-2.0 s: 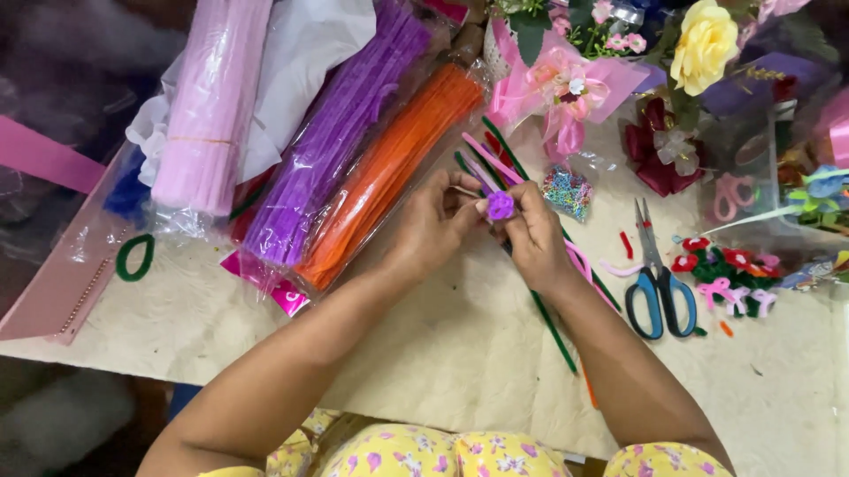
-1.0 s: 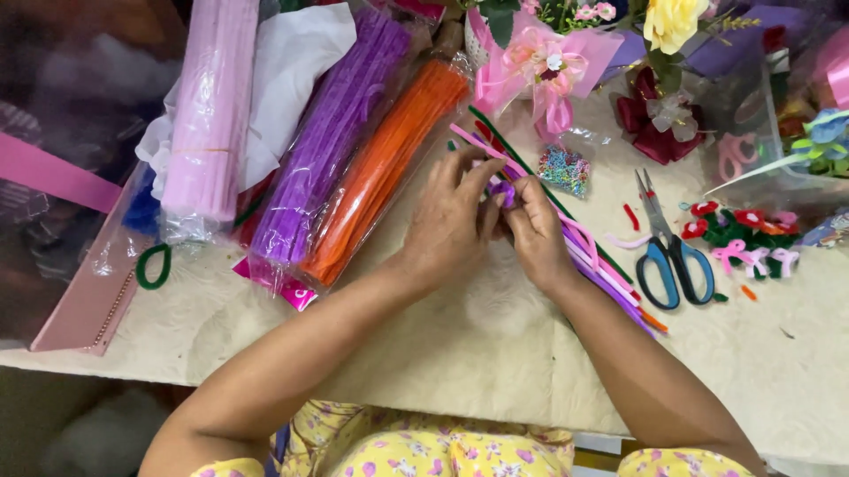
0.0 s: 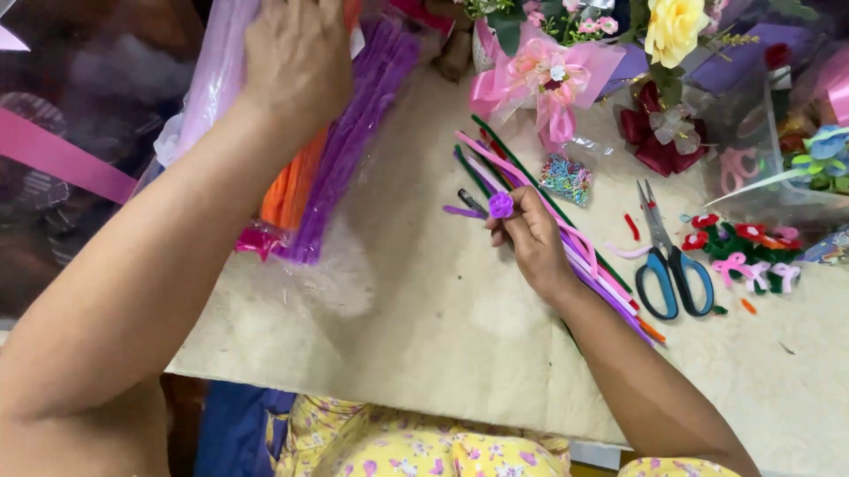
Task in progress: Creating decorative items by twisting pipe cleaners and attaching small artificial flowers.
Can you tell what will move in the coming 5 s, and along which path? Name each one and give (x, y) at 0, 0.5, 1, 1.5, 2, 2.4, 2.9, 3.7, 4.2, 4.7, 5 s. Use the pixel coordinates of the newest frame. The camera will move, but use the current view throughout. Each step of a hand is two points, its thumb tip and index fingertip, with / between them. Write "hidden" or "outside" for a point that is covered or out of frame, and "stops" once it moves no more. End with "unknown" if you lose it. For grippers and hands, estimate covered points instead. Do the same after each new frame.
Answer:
purple pipe cleaner flower: (500, 205) (507, 198) (513, 197) (506, 197) (504, 194) (500, 205) (490, 198) (486, 191) (490, 198) (483, 200) (483, 200)
left hand: (337, 62)/(338, 15) (473, 42)/(477, 19) (514, 204)/(511, 166) (501, 202)/(512, 188) (493, 192)/(503, 171) (504, 212)/(502, 191) (492, 197)/(496, 182) (486, 190)/(490, 176) (492, 200)/(496, 183) (493, 206)/(493, 188) (489, 207)/(495, 190)
right hand: (507, 213)/(498, 213) (511, 207)/(507, 208) (525, 205)/(522, 204) (514, 211)/(510, 207) (516, 203)/(508, 206) (506, 201)/(498, 205) (507, 198)/(499, 196) (498, 198)/(492, 200) (505, 199)/(499, 205) (498, 206)/(496, 205) (500, 206)/(496, 205)

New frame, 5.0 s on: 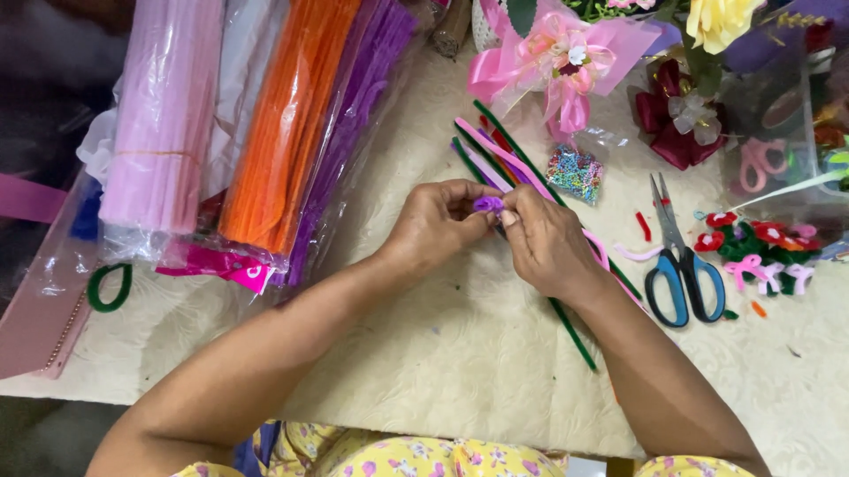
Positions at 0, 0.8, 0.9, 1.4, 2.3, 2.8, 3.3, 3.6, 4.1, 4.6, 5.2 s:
purple pipe cleaner flower: (488, 205) (495, 203) (495, 203) (469, 177) (464, 174) (465, 170) (452, 159) (455, 161) (452, 158) (453, 159) (495, 211)
clear pen with black cap: hidden (521, 247) (521, 247) (521, 247) (521, 247) (521, 247) (521, 247) (521, 247) (496, 225) (643, 157) (638, 175)
bent pink pipe cleaner: (590, 237) (590, 237) (590, 237) (590, 237) (590, 237) (590, 237) (590, 237) (590, 237) (590, 237) (590, 237) (556, 209)
left hand: (495, 215)/(501, 194) (492, 195)/(499, 191) (493, 197)/(500, 189) (474, 175)/(477, 165) (466, 167)/(470, 157) (470, 174)/(474, 155) (452, 164)/(457, 141) (454, 163)/(458, 140) (448, 162)/(452, 139) (453, 163)/(458, 146) (496, 213)/(504, 194)
right hand: (507, 214)/(503, 211) (511, 208)/(504, 211) (511, 208)/(504, 211) (516, 224)/(517, 198) (481, 431)/(489, 414) (573, 153)/(571, 144) (547, 187)/(539, 178) (535, 196)/(527, 191) (501, 241)/(513, 233) (647, 175)/(658, 177) (580, 225)/(582, 221)

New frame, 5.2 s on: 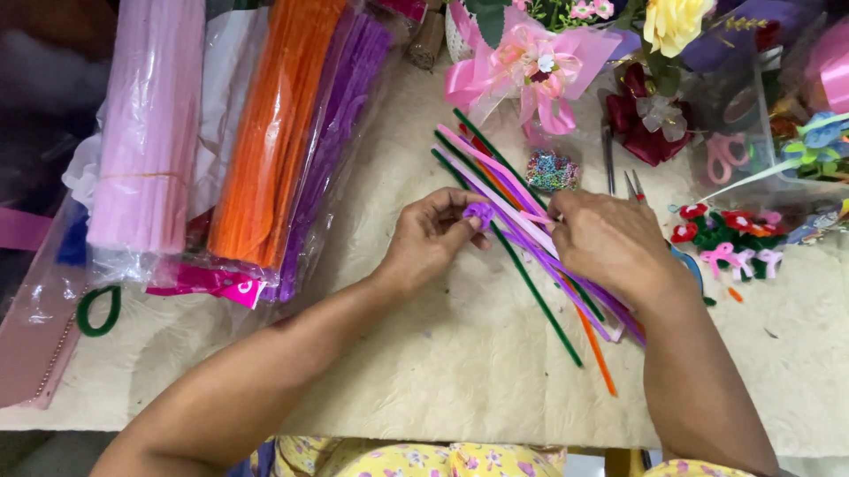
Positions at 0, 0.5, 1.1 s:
purple pipe cleaner flower: (478, 215) (472, 199) (465, 194)
bent pink pipe cleaner: (536, 209) (531, 209) (507, 199)
left hand: (478, 216)/(485, 198) (470, 202)/(480, 181) (457, 192)/(471, 173)
right hand: (560, 224)/(561, 219) (560, 219)/(562, 222) (511, 203)/(509, 208)

